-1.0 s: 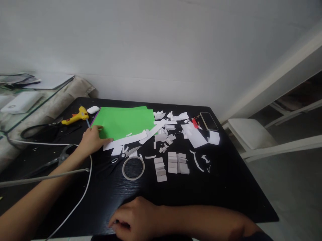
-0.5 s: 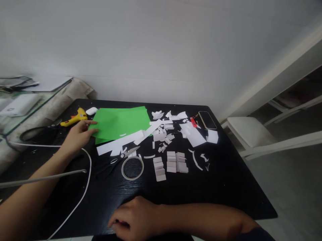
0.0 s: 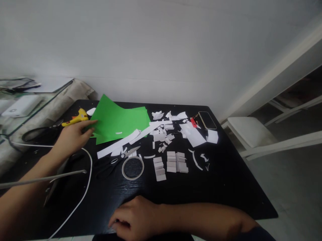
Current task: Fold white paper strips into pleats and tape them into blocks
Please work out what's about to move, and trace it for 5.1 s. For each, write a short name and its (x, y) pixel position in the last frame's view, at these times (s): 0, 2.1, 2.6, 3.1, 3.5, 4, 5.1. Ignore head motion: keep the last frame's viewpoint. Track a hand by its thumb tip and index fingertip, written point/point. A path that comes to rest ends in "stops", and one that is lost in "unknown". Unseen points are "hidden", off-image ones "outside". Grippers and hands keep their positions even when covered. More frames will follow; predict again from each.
green paper sheet: (119, 121) hidden (150, 173) (138, 144) (144, 132) (143, 142) (151, 179)
right hand: (114, 229)/(108, 225) (110, 218)/(109, 217) (166, 128)/(146, 145) (152, 141)/(151, 136) (160, 129)/(158, 121) (164, 136)/(161, 128) (143, 166)/(141, 143)

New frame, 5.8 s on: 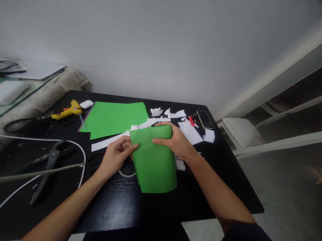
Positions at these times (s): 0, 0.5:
left hand: (139, 145)/(137, 146) (142, 149)/(138, 155)

